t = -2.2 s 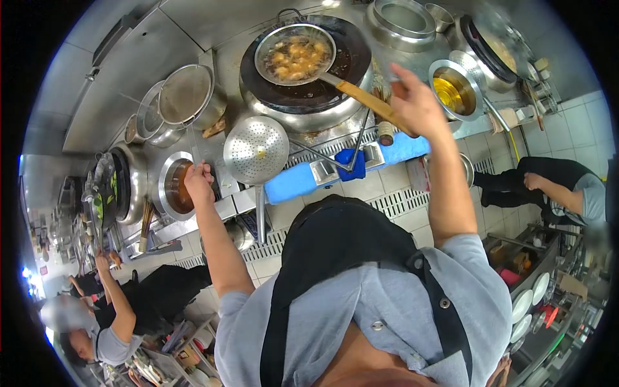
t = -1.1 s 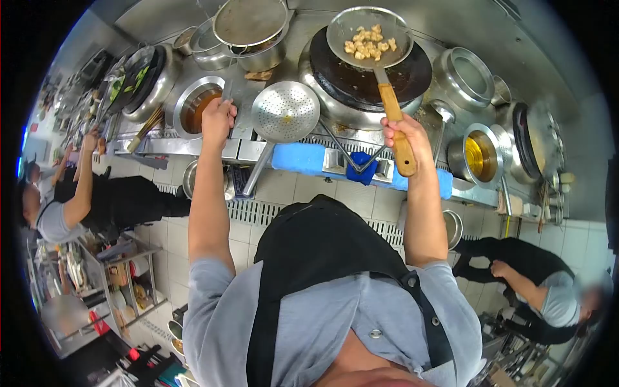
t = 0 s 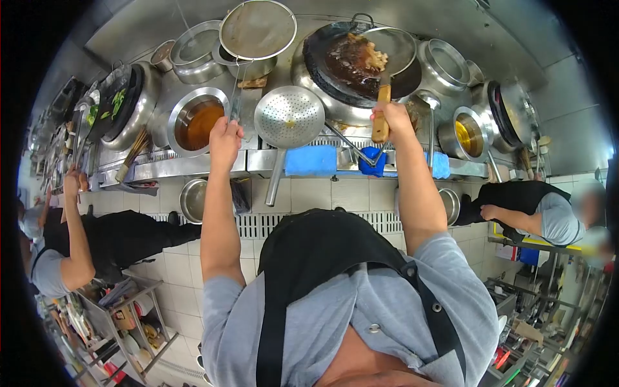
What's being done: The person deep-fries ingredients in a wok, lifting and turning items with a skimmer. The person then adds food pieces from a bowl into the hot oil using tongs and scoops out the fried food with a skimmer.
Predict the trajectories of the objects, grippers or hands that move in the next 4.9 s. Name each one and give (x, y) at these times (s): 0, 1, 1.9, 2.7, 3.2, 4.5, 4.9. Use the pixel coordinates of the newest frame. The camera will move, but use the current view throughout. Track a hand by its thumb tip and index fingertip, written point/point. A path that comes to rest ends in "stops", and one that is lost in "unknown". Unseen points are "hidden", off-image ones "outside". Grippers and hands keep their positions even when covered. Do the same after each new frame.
mesh skimmer with wooden handle: (386, 52) (356, 50) (304, 82) (406, 44) (394, 60) (398, 44) (393, 49)
fine mesh strainer with wire handle: (258, 30) (256, 37) (236, 53) (284, 116) (288, 109) stops
dark blue folded cloth: (372, 161) (372, 161) (372, 161) (372, 161) (372, 161) (378, 170) (384, 186)
small fried meat pieces: (371, 56) (347, 54) (282, 127) hidden hidden hidden hidden
left hand: (235, 122)/(239, 124) (239, 118)/(244, 121) (224, 143)/(230, 145) (259, 203)/(262, 208) (310, 175)/(300, 168) (375, 171)/(373, 172) (379, 188)/(382, 187)
right hand: (377, 105)/(377, 107) (400, 163)/(393, 145) (355, 208)/(363, 178) (437, 143)/(430, 125) (429, 125)/(421, 118) (429, 123)/(424, 105) (425, 127)/(419, 111)

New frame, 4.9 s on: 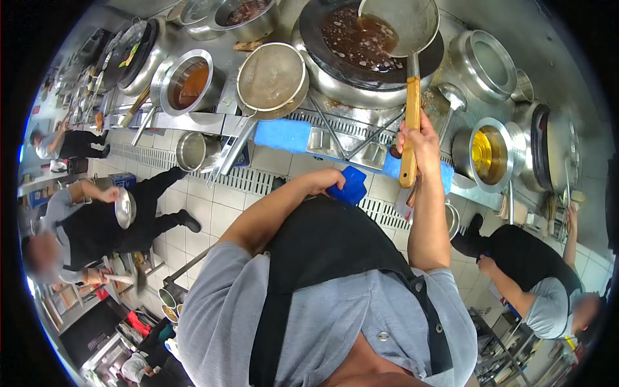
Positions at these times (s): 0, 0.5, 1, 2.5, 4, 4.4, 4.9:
mesh skimmer with wooden handle: (399, 21) (375, 7) outside outside (419, 39) (413, 41) (400, 29)
dark blue folded cloth: (349, 185) (238, 81) (218, 24) (216, 22) outside outside outside
wide-rimmed steel pot: (247, 15) (247, 15) (245, 9) (245, 7) outside outside outside
golden chicken wings: (247, 12) (247, 12) (246, 12) (249, 15) outside (349, 7) (367, 19)
left hand: (341, 185)/(349, 184) (224, 73)/(234, 72) (214, 18)/(214, 26) (217, 17)/(217, 19) outside outside outside
right hand: (407, 129)/(408, 106) (393, 131)/(400, 103) (342, 92)/(364, 71) (261, 44)/(277, 25) (363, 158)/(371, 129) (366, 155)/(371, 131) (368, 154)/(370, 126)

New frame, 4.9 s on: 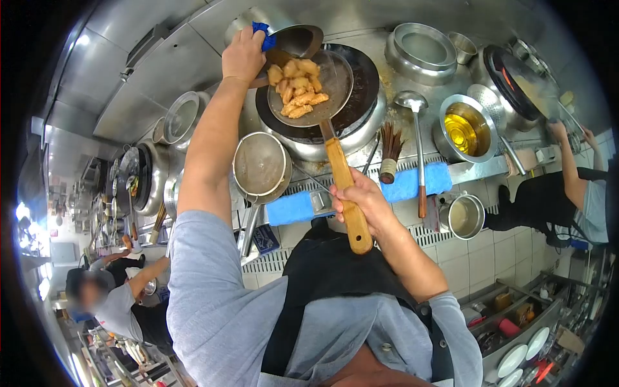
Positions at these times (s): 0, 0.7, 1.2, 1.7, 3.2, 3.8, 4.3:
mesh skimmer with wooden handle: (311, 87) (287, 84) (278, 82) (293, 79) (291, 81) (245, 76) (263, 95)
dark blue folded cloth: (263, 36) (192, 95) (195, 140) (199, 154) (244, 229) (209, 144) (227, 168)
wide-rimmed steel pot: (282, 41) (215, 74) (207, 117) (211, 121) (211, 121) (209, 122) (218, 123)
golden chicken wings: (298, 87) (309, 87) (294, 89) (312, 84) (289, 110) stops
left hand: (260, 50)/(261, 37) (194, 91)/(188, 96) (195, 134)/(195, 135) (194, 147)/(197, 150) (228, 226)/(236, 220) (201, 140)/(205, 140) (223, 163)/(225, 158)
right hand: (339, 194)/(334, 172) (333, 174)/(335, 149) (328, 166)/(329, 145) (345, 171)/(346, 146) (358, 171)/(356, 143) (300, 176)/(306, 153) (311, 189)/(315, 169)

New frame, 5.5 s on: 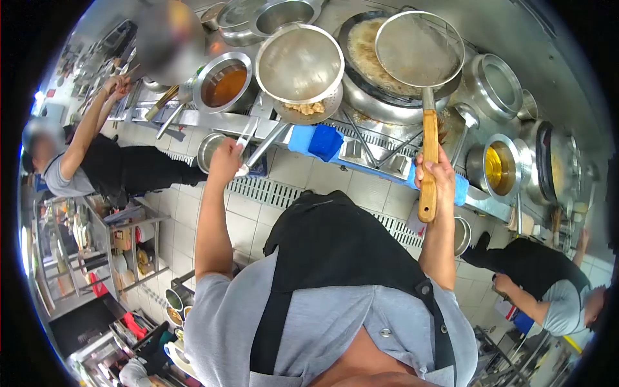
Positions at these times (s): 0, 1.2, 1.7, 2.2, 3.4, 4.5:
mesh skimmer with wooden handle: (420, 49) (410, 48) (406, 54) (408, 50) (414, 56) (413, 59)
fine mesh strainer with wire handle: (299, 64) (290, 12) stops
perforated steel scoop: (309, 103) (303, 94) (363, 47) (357, 7) (304, 84) (307, 86)
small fried meat pieces: (306, 106) (302, 98) (362, 51) (415, 56) (407, 57) (412, 60)
left hand: (241, 142)/(237, 148) (274, 155)/(270, 156) (336, 118)/(329, 119) (328, 88)/(313, 74) (272, 148)/(276, 153) (316, 250)/(312, 251)
right hand: (429, 162)/(430, 138) (427, 142)/(422, 127) (449, 167)/(442, 145) (441, 146)/(434, 138) (410, 128)/(418, 117) (384, 217)/(382, 216)

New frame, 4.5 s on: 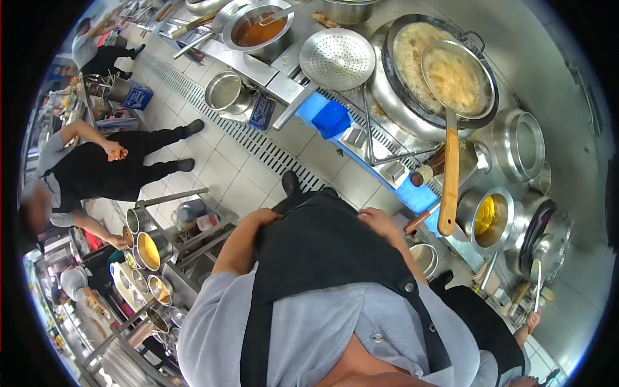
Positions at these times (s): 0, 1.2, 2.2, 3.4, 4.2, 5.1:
steel bowl of pale raw meat: hidden hidden hidden (291, 386) (269, 370) (260, 364)
left hand: (283, 220)/(278, 220) (254, 281)/(254, 280) (314, 168)/(319, 169) (312, 322)/(321, 323) (335, 385)/(337, 382) (303, 376)/(305, 370)
right hand: (359, 216)/(358, 214) (312, 251)/(330, 251) (329, 193)/(338, 188) (290, 358)/(292, 355) (258, 355)/(261, 352) (248, 353)/(249, 350)

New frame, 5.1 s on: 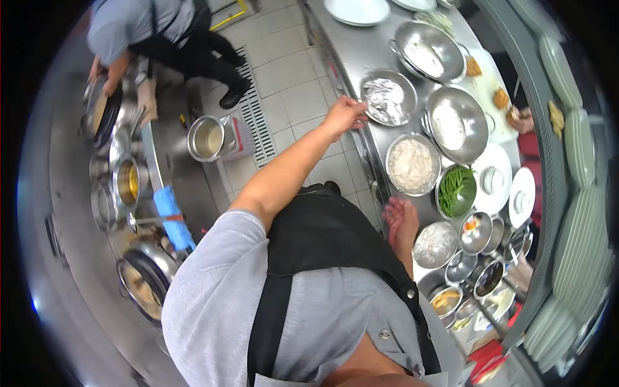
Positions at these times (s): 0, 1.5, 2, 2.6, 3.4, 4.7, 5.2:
left hand: (365, 104)/(358, 107) (222, 316)/(229, 309) (228, 315)/(237, 310) (223, 319)/(230, 316) (224, 315)/(233, 310) (185, 355)/(175, 337) (138, 296)/(141, 284)
right hand: (407, 200)/(402, 200) (312, 181)/(319, 175) (207, 305)/(208, 299) (192, 285)/(192, 282) (228, 219)/(231, 218) (196, 363)/(188, 363) (238, 220)/(240, 214)

